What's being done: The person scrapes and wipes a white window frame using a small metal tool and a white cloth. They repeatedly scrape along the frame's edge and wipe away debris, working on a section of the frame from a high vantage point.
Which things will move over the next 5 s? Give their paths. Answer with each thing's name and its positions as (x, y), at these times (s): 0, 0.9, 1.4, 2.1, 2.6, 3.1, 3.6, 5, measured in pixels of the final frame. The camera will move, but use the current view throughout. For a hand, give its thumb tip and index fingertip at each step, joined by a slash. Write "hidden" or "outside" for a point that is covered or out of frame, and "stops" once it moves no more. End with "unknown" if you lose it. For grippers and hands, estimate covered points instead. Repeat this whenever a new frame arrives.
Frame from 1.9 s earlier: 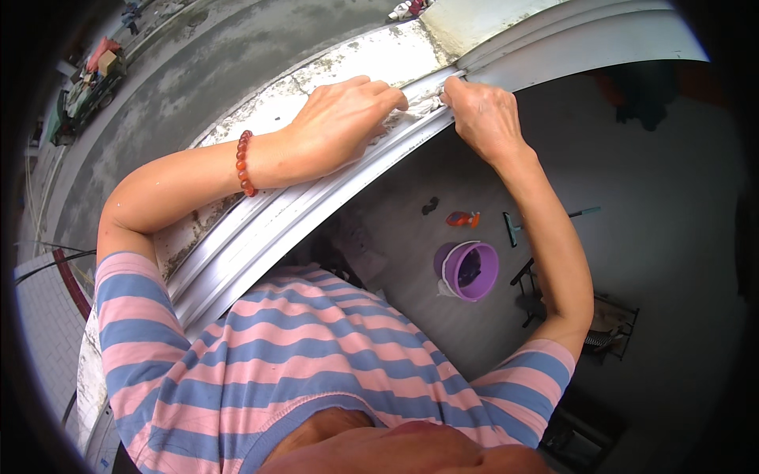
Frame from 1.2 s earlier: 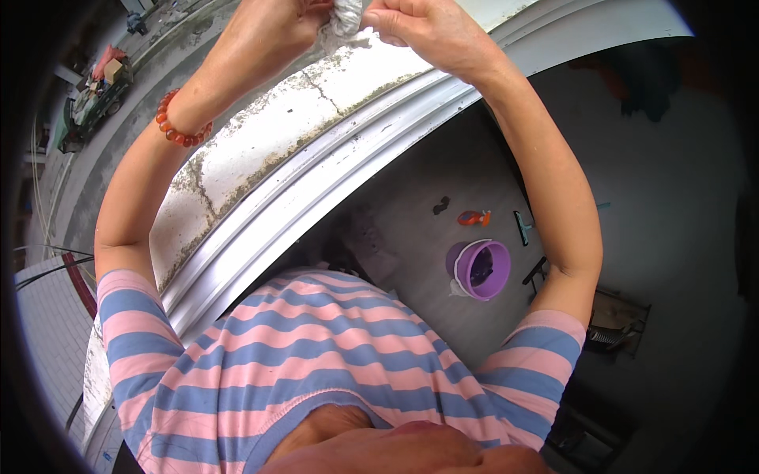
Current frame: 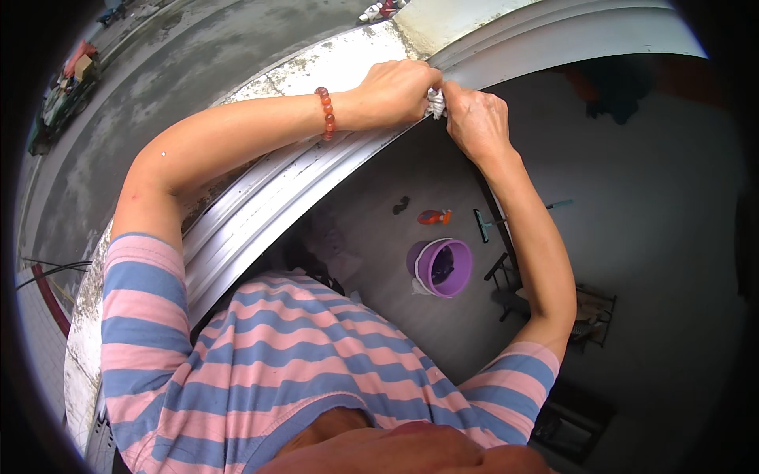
crumpled white cloth: (435, 103) (448, 100) (463, 88) (475, 71) (527, 27) (553, 18) (524, 30) outside
small metal tool: hidden hidden (501, 166) (455, 218) (519, 155) (564, 26) hidden (635, 1)
left hand: (419, 98)/(431, 88) (441, 111)/(441, 93) (436, 87)/(445, 75) (454, 76)/(449, 74) (496, 22)/(515, 22) (535, 15)/(545, 6) (517, 36)/(516, 30) outside
right hand: (454, 105)/(453, 101) (453, 103)/(459, 96) (508, 175)/(512, 176) (464, 231)/(466, 229) (524, 173)/(526, 164) (561, 34)/(571, 40) (519, 36)/(531, 43) (635, 8)/(644, 16)

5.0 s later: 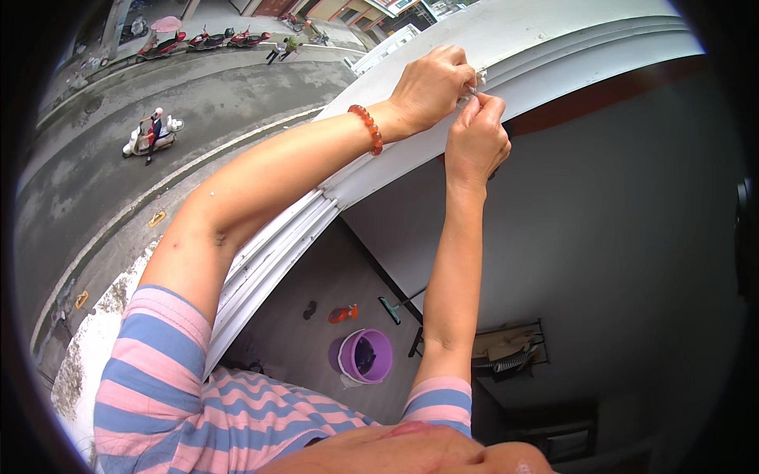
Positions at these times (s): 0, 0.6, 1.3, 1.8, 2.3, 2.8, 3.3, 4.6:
crumpled white cloth: (477, 81) (418, 118) hidden hidden (296, 187) (337, 191) (328, 202) (352, 151)
small metal tool: (472, 92) hidden hidden hidden (346, 198) (335, 206) (334, 211) hidden
left hand: (469, 88)/(469, 83) (402, 130)/(400, 127) (350, 176)/(344, 173) (341, 182)/(337, 178) (286, 194)/(284, 185) (329, 198)/(330, 185) (322, 205)/(322, 194) (328, 170)/(332, 166)
right hand: (471, 99)/(479, 101) (403, 128)/(411, 133) (352, 177)/(360, 174) (342, 182)/(349, 174) (354, 199)/(358, 203) (334, 208)/(336, 212) (337, 212)/(338, 216) (350, 162)/(357, 163)

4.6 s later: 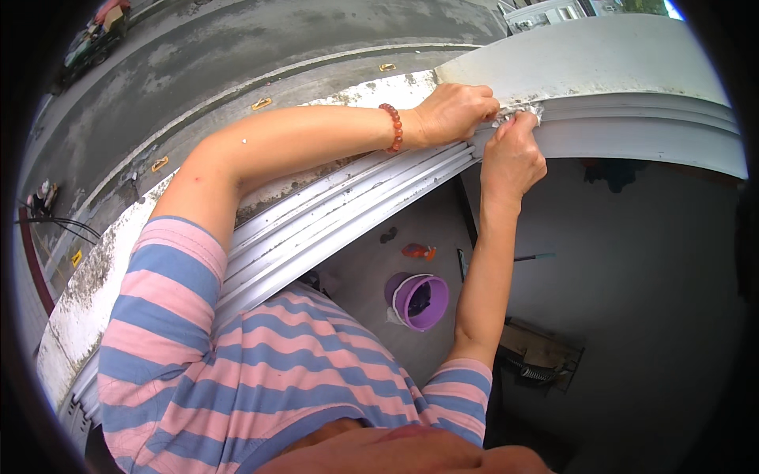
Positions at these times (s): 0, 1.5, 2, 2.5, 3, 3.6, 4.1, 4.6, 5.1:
crumpled white cloth: (519, 114) (459, 149) (475, 147) (443, 162) (472, 159) (484, 151) (466, 144) (522, 176) hidden
small metal tool: hidden (480, 174) (468, 165) (457, 156) (485, 162) hidden hidden hidden hidden
left hand: (487, 122)/(492, 119) (438, 126)/(445, 127) (463, 147)/(468, 138) (436, 141)/(439, 141) (461, 148)/(462, 144) (475, 148)/(467, 141) (458, 137)/(453, 136) (514, 160)/(513, 156) (521, 183)/(515, 172)
right hand: (513, 125)/(521, 130) (484, 181)/(486, 180) (481, 151)/(488, 155) (467, 162)/(470, 164) (484, 169)/(489, 173) (487, 155)/(492, 161) (471, 146)/(475, 148) (529, 174)/(534, 180) (541, 168)/(546, 169)

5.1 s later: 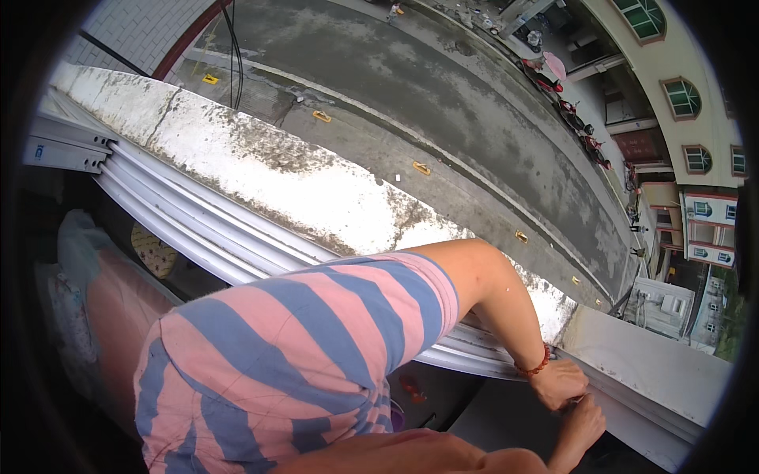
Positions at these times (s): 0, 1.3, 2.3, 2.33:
small metal tool: hidden (547, 455) (491, 452) (493, 449)
right hand: (580, 404)/(582, 407) (541, 464)/(545, 460) (485, 459)/(490, 456) (487, 457)/(492, 453)

